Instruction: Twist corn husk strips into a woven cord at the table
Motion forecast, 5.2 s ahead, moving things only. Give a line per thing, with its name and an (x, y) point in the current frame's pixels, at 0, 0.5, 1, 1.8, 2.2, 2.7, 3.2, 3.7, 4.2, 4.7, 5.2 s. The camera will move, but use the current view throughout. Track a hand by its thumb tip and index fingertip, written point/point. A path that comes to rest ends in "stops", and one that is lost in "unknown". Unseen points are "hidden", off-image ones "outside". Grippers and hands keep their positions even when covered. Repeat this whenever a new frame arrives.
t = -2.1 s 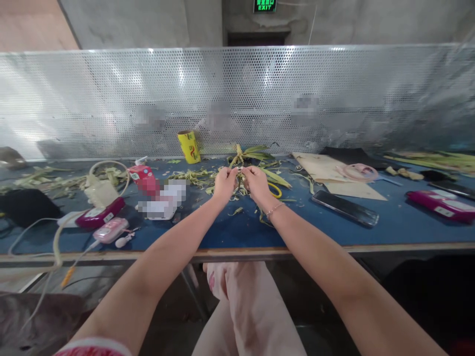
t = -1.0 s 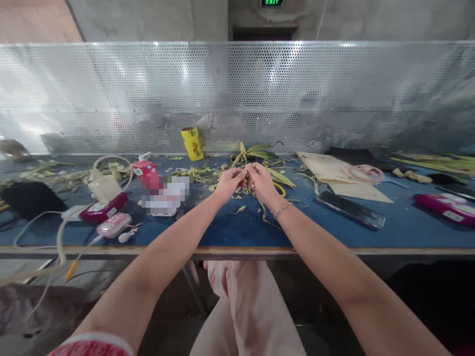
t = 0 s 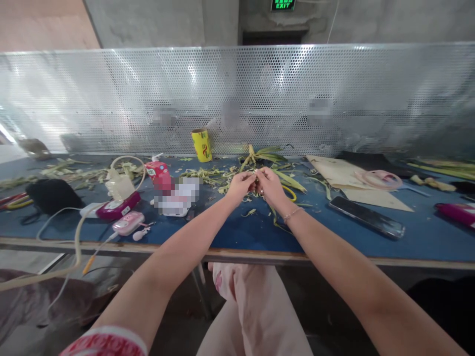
left hand: (258, 173)/(255, 180) (248, 171)/(245, 178) (252, 172)/(248, 178) (256, 171)/(251, 176) (260, 176)/(255, 173) (260, 178)/(256, 176) (258, 174)/(254, 176) (256, 172)/(251, 177) (255, 173)/(251, 178) (244, 170)/(243, 175) (249, 169)/(248, 174)

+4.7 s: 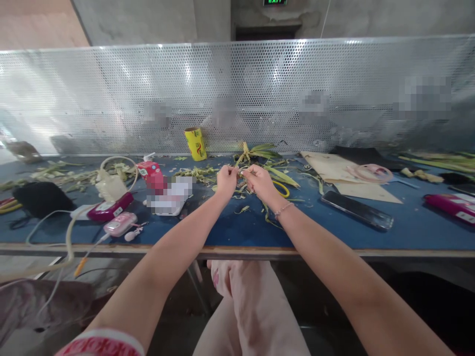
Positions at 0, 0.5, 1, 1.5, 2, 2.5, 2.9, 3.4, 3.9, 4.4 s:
twisted corn husk cord: (240, 171) (246, 169) (247, 167) (250, 167) (247, 168) (244, 169) (248, 168) (250, 169) (247, 168) (245, 168)
left hand: (236, 168)/(235, 173) (241, 167)/(240, 172) (244, 167)/(241, 171) (251, 170)/(249, 169) (247, 171)/(248, 169) (245, 173)/(248, 171) (247, 169)/(246, 171) (255, 177)/(251, 170) (248, 173)/(250, 171) (247, 168)/(248, 171)
right hand: (242, 171)/(246, 176) (248, 165)/(253, 172) (250, 164)/(252, 169) (254, 162)/(252, 166) (250, 166)/(253, 170) (248, 168)/(251, 173) (249, 164)/(253, 172) (249, 164)/(253, 165) stops

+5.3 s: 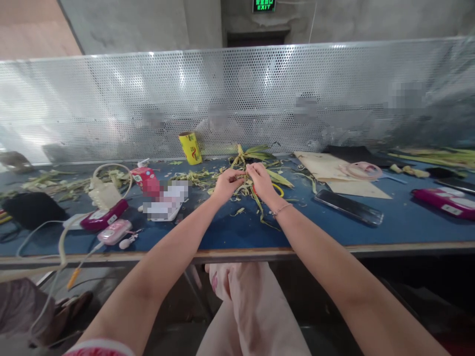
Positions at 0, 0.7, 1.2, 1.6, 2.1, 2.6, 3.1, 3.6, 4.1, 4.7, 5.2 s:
left hand: (244, 180)/(246, 174) (251, 180)/(245, 180) (252, 185)/(246, 180) (249, 176)/(245, 180) (249, 178)/(243, 177) (247, 179)/(242, 177) (250, 177)/(244, 179) (252, 179)/(245, 182) (247, 174)/(245, 177) (241, 172)/(239, 179) (232, 170)/(231, 175)
right hand: (248, 165)/(250, 176) (246, 170)/(247, 175) (248, 168)/(248, 173) (246, 169)/(246, 174) (246, 169)/(245, 173) (246, 169)/(244, 173) (246, 167)/(246, 172) (247, 166)/(247, 172) (252, 163)/(251, 169) (242, 170)/(246, 177) (236, 172)/(240, 177)

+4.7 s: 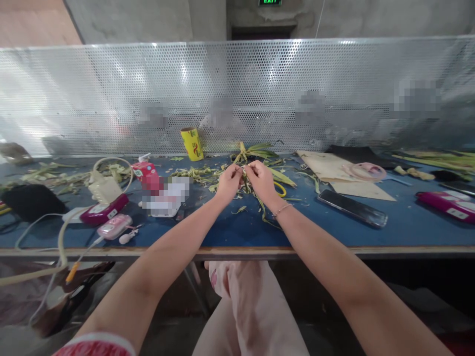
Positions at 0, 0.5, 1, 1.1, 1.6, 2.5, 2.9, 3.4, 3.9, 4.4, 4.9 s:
twisted corn husk cord: (243, 169) (237, 170) (242, 168) (243, 168) (242, 170) (237, 168) (232, 172) (229, 171) (231, 173) hidden hidden
left hand: (244, 169)/(241, 176) (234, 167)/(233, 172) (239, 165)/(235, 171) (240, 165)/(236, 172) (236, 164)/(238, 167) (228, 171)/(231, 165) (215, 170)/(217, 165) (208, 168)/(205, 168) (217, 176)/(217, 174) (232, 190)/(236, 189) (235, 184)/(236, 187)
right hand: (245, 167)/(249, 174) (239, 169)/(243, 174) (245, 165)/(248, 172) (246, 164)/(249, 171) (246, 166)/(249, 171) (245, 169)/(247, 170) (247, 182)/(247, 180) (254, 180)/(251, 179) (251, 179)/(246, 173) (241, 184)/(239, 185) (240, 182)/(239, 184)

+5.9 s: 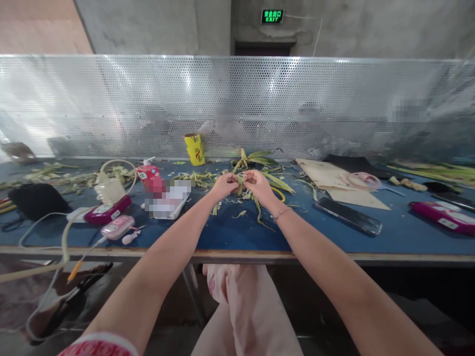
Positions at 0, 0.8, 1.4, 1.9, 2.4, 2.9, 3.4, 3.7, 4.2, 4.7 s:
pale green corn husk strip: (240, 182) (240, 182) (243, 181) (241, 177) (246, 175) (240, 181) (239, 180) (240, 178) (243, 171) (241, 172)
left hand: (239, 186)/(238, 183) (243, 180)/(240, 181) (244, 186)/(239, 183) (243, 180)/(237, 182) (231, 171)/(227, 174) (239, 177)/(237, 178) (244, 184)/(237, 182) (244, 182)/(239, 181) (220, 168)/(218, 171) (236, 173)/(230, 171)
right hand: (244, 184)/(245, 175) (245, 181)/(246, 177) (247, 178)/(248, 176) (240, 184)/(243, 183) (249, 180)/(250, 181) (241, 187)/(242, 185) (241, 181)/(242, 182) (243, 179)/(243, 180) (268, 167)/(268, 168) (250, 175)/(252, 172)

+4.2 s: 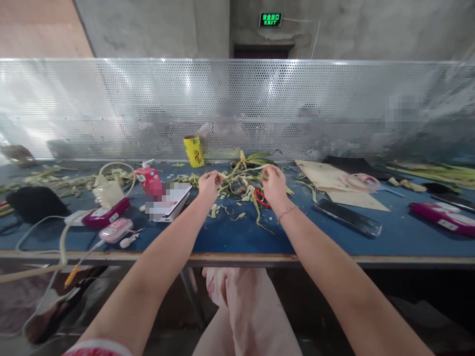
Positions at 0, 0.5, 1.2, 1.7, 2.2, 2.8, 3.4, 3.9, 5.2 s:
pale green corn husk strip: (241, 173) (240, 174) (241, 179) (238, 180) (241, 182) (242, 180) (252, 178) (249, 178) (244, 179)
left hand: (219, 170)/(217, 173) (235, 175)/(229, 173) (242, 184)/(239, 181) (241, 184)/(236, 183) (241, 187)/(239, 184) (244, 185)/(240, 182) (247, 201)/(247, 199) (239, 183)/(239, 188) (243, 185)/(243, 182)
right hand: (267, 169)/(267, 170) (249, 177)/(251, 174) (243, 182)/(239, 181) (241, 183)/(240, 184) (239, 183)/(243, 185) (242, 184)/(242, 183) (255, 172)/(255, 173) (255, 172)/(256, 173) (244, 180)/(244, 181)

